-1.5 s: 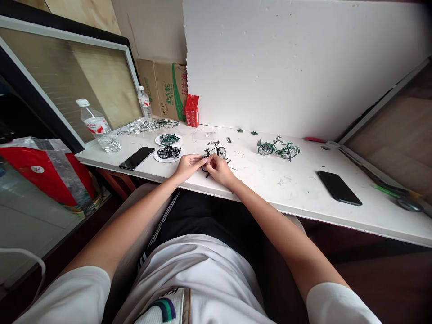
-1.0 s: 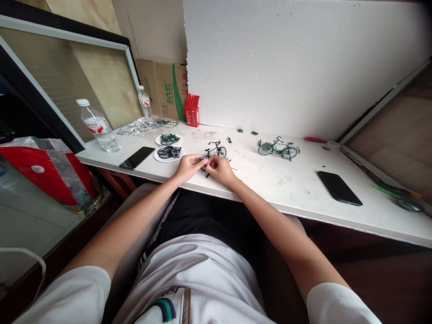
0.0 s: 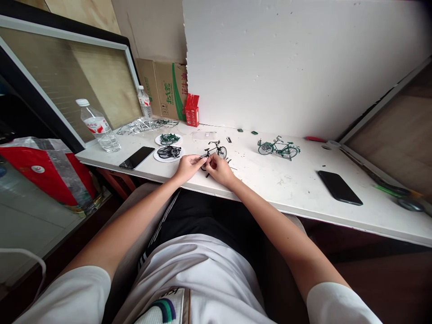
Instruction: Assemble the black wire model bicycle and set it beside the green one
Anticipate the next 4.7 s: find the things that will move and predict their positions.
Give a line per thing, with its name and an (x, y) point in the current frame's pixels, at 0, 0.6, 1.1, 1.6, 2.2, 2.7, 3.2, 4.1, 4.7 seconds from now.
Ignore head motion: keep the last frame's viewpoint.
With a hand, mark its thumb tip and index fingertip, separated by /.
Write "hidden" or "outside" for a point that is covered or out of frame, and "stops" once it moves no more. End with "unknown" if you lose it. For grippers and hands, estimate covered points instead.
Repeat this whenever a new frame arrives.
black wire model bicycle: (214, 153) (212, 153) (211, 153) (210, 153) (208, 154) (206, 151) (206, 146) stops
left hand: (208, 159)/(206, 160) (205, 156)/(203, 158) (204, 155)/(202, 157) (204, 156)/(200, 158) (204, 155)/(199, 158) (201, 152)/(197, 156) (199, 152)/(197, 154) stops
right hand: (206, 165)/(209, 164) (205, 167)/(207, 163) (205, 163)/(203, 164) (204, 165)/(201, 162) (219, 150)/(216, 149) (224, 162)/(217, 161) (241, 168)/(237, 168) (243, 178)/(243, 177) (244, 176)/(242, 175)

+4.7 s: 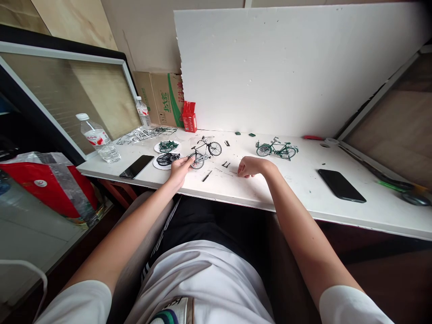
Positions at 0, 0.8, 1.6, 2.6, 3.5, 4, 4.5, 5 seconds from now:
right hand: (243, 179)/(242, 178) (234, 169)/(232, 170) (221, 157)/(223, 161) (206, 166)/(203, 166) (208, 168)/(204, 170) (207, 169)/(203, 170) (206, 169)/(202, 170) (206, 165)/(206, 165)

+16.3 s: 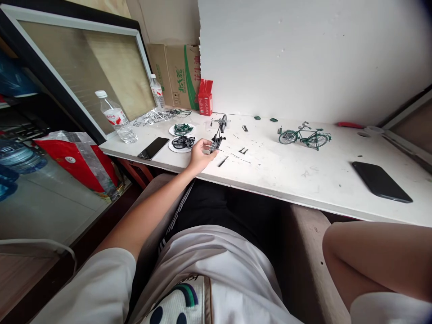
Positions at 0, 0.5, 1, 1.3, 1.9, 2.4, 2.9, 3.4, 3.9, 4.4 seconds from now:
left hand: (218, 151)/(211, 145) (218, 150)/(210, 145) (219, 148)/(209, 143) (220, 151)/(211, 146) (221, 151)/(213, 146) (220, 151)/(212, 146) (219, 150)/(209, 143) (219, 149)/(209, 139) (218, 149)/(209, 133) (217, 150)/(218, 141)

